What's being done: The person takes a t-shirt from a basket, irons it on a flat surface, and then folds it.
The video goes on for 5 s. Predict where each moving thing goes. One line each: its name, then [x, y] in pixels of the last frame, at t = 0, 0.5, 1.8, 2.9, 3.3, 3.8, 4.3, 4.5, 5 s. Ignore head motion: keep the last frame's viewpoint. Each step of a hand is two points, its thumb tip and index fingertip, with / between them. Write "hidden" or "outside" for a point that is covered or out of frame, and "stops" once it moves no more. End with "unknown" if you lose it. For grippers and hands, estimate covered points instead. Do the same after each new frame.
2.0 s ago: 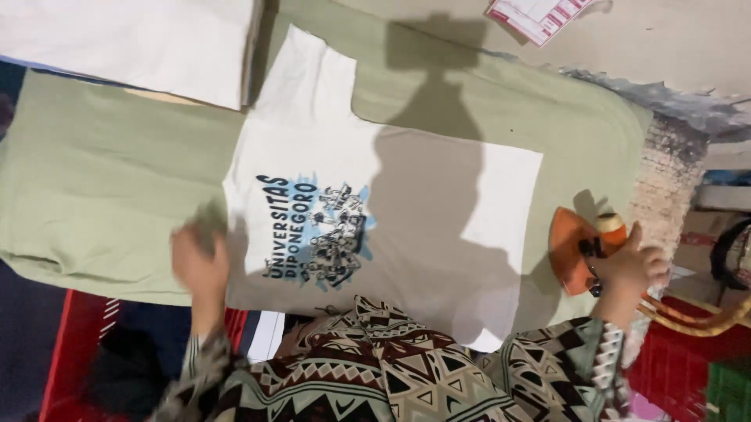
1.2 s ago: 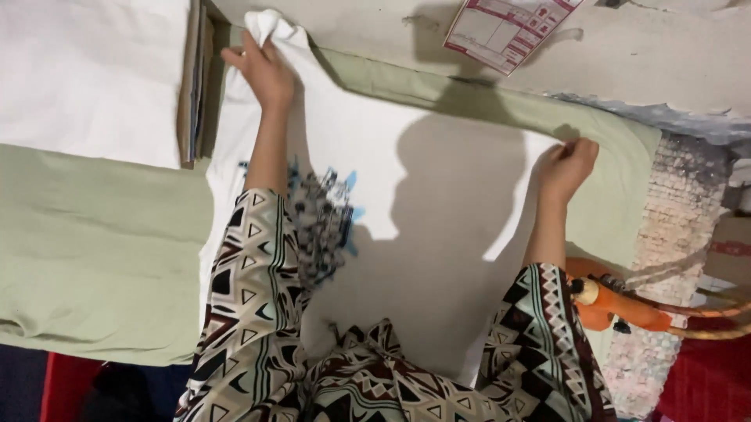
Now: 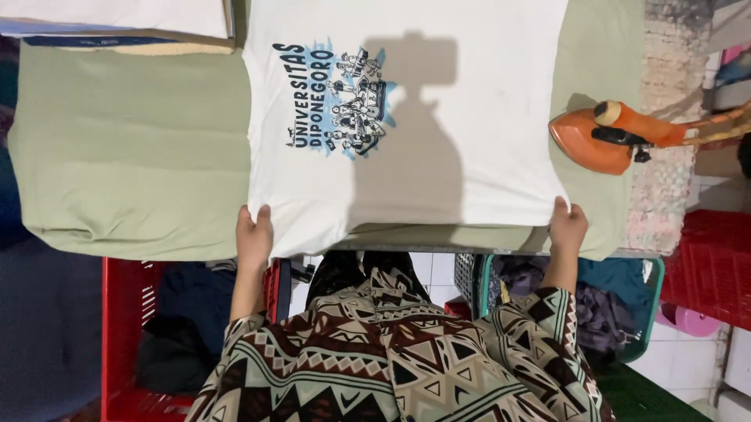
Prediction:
white printed t-shirt: [401, 111] [372, 130] [411, 139] [407, 136] [407, 136] [407, 136] [407, 136] [407, 136] [404, 113]
orange steam iron: [602, 138] [602, 138] [412, 257] [430, 172] [297, 191] [423, 207] [607, 194] [642, 160] [642, 160]
left hand: [268, 208]/[261, 209] [225, 210]/[204, 207] [246, 155]/[249, 156] [228, 152]/[228, 144] [180, 198]/[176, 186] [174, 204]/[172, 191] [357, 215]/[352, 216] [427, 247]/[431, 235] [422, 249]/[437, 240]
right hand: [563, 198]/[560, 211] [571, 197]/[602, 165] [398, 244]/[420, 222] [453, 152]/[474, 153] [300, 185]/[317, 170] [426, 191]/[439, 189] [610, 189]/[640, 183] [624, 197]/[663, 150] [567, 16]/[581, 14]

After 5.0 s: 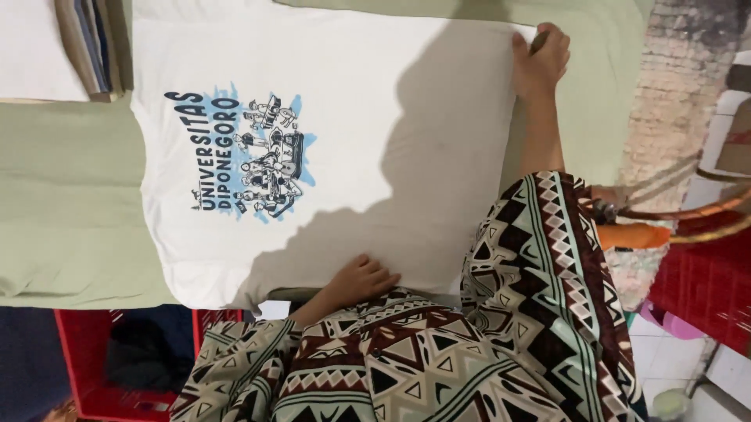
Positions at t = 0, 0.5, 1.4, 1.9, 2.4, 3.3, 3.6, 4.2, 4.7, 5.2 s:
white printed t-shirt: [334, 158] [337, 142] [327, 163] [327, 163] [346, 141] [377, 118] [375, 138] [386, 140] [364, 163] [362, 178]
left hand: [384, 281]/[399, 272] [380, 293]/[394, 291] [408, 255]/[411, 210] [403, 273]/[417, 249] [257, 225]/[244, 229] [243, 213]/[248, 211] [249, 241]/[249, 239] [279, 280]/[273, 279] [262, 299]/[253, 301] [264, 303]/[252, 307]
right hand: [520, 35]/[534, 32] [531, 21]/[537, 11] [429, 270]/[465, 234] [422, 234]/[432, 204] [492, 216]/[512, 211] [541, 194]/[541, 203] [525, 219]/[530, 227] [466, 200]/[480, 181] [457, 179]/[465, 159] [454, 186]/[461, 164]

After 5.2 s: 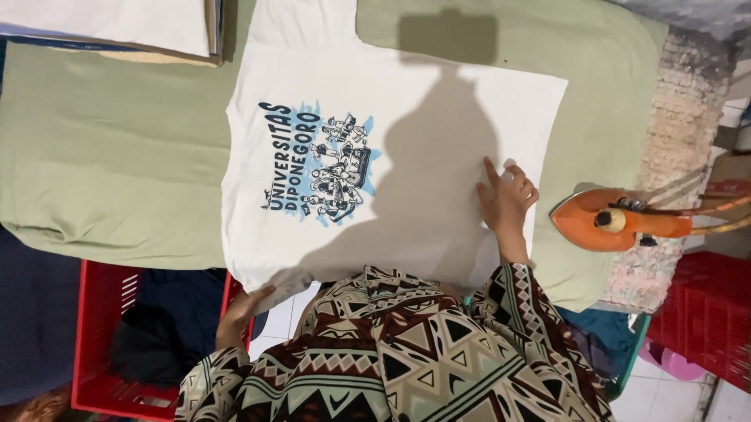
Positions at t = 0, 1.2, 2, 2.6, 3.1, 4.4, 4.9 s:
white printed t-shirt: [385, 170] [404, 145] [426, 125] [416, 134] [400, 159] [385, 152] [379, 152]
left hand: [274, 287]/[261, 292] [283, 285]/[278, 284] [289, 272]/[287, 270] [275, 293]/[277, 289] [226, 303]/[232, 290] [396, 233]/[410, 209] [398, 237]/[411, 212]
right hand: [477, 184]/[485, 163] [531, 237]/[548, 245] [559, 233]/[563, 239] [541, 249]/[544, 257] [549, 266]/[547, 271] [513, 214]/[519, 199] [525, 251]/[538, 246]

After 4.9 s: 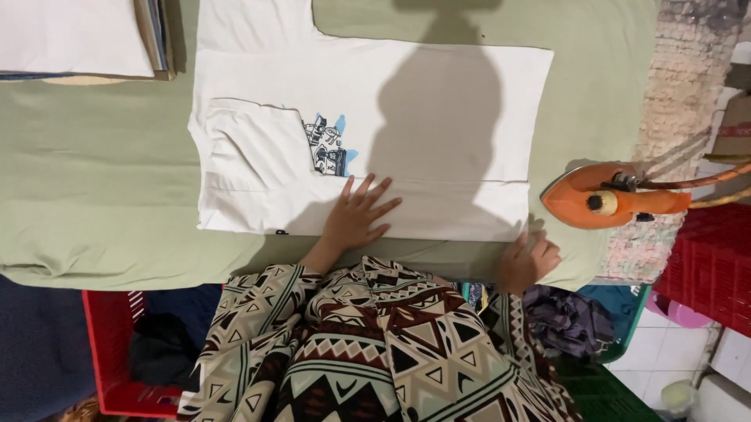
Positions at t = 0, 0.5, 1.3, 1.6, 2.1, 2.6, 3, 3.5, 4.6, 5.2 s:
white printed t-shirt: [366, 138] [379, 144] [395, 137] [394, 142] [376, 140] [380, 140] [377, 142] [377, 142] [415, 149] [404, 141]
left hand: [391, 224]/[403, 198] [231, 213]/[210, 199] [236, 221]/[238, 219] [235, 225]/[235, 221] [347, 199]/[349, 186] [373, 200]/[382, 186] [390, 228]/[405, 206] [233, 225]/[224, 199] [260, 156]/[298, 169] [282, 170]/[283, 182]
right hand: [521, 230]/[534, 223] [511, 232]/[536, 228] [544, 217]/[547, 218] [543, 216]/[544, 220] [508, 204]/[512, 186] [499, 197]/[508, 181] [464, 210]/[482, 182] [470, 203]/[488, 178] [365, 203]/[356, 195] [334, 191]/[354, 155]

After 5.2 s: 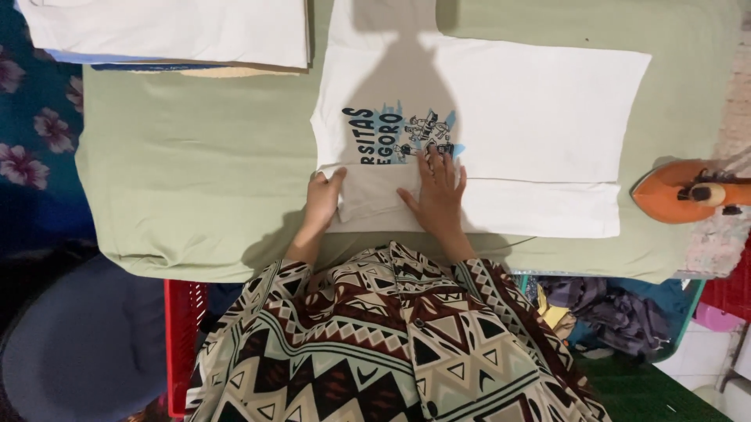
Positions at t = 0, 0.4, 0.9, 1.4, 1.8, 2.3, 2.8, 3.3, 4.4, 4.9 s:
white printed t-shirt: [472, 141] [472, 138] [469, 138] [469, 138] [426, 136] [417, 134] [411, 131] [424, 115] stops
orange steam iron: [686, 192] [686, 192] [686, 192] [686, 192] [653, 197] [651, 204] [641, 184] [409, 171] [612, 196] [653, 183]
left hand: [344, 167]/[342, 179] [350, 197]/[340, 177] [362, 199]/[354, 167] [319, 190]/[301, 176] [277, 193]/[256, 159] [250, 175]/[249, 171] [261, 184]/[253, 161] [225, 188]/[226, 178] [267, 177]/[270, 167] [335, 190]/[334, 168]
right hand: [396, 189]/[416, 155] [380, 207]/[386, 169] [362, 206]/[367, 166] [623, 198]/[676, 174] [675, 215]/[683, 179] [657, 222]/[670, 185] [652, 179]/[680, 197] [403, 167]/[427, 160] [622, 204]/[652, 172] [610, 222]/[642, 210]

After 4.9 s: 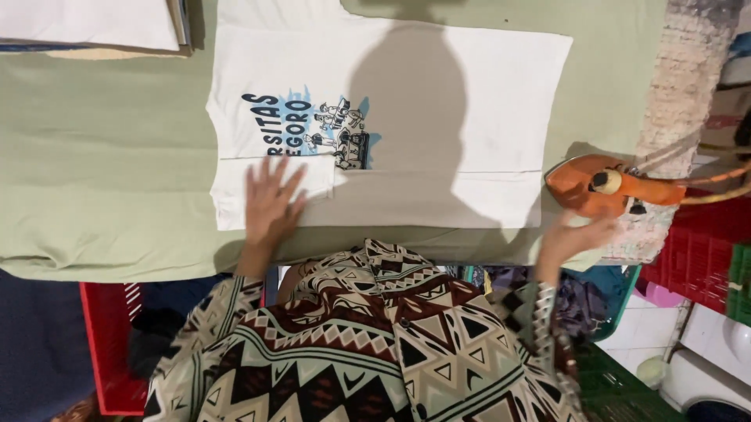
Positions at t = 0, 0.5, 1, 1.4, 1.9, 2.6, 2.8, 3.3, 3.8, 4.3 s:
white printed t-shirt: [381, 127] [394, 121] [402, 126] [399, 157] [395, 160] [377, 130] [377, 130] [380, 119] stops
left hand: [300, 190]/[298, 166] [251, 202]/[238, 209] [249, 206]/[243, 199] [236, 238]/[225, 230] [366, 191]/[370, 184] [465, 175]/[472, 136] [461, 170]/[466, 133] [415, 75]/[415, 40] stops
right hand: [573, 214]/[603, 203] [550, 203]/[555, 209] [553, 205]/[551, 206] [550, 238]/[556, 241] [525, 224]/[529, 209] [504, 158]/[503, 135] [512, 147]/[510, 125] [554, 58]/[567, 41] [568, 53]/[573, 50] [565, 57]/[575, 42]

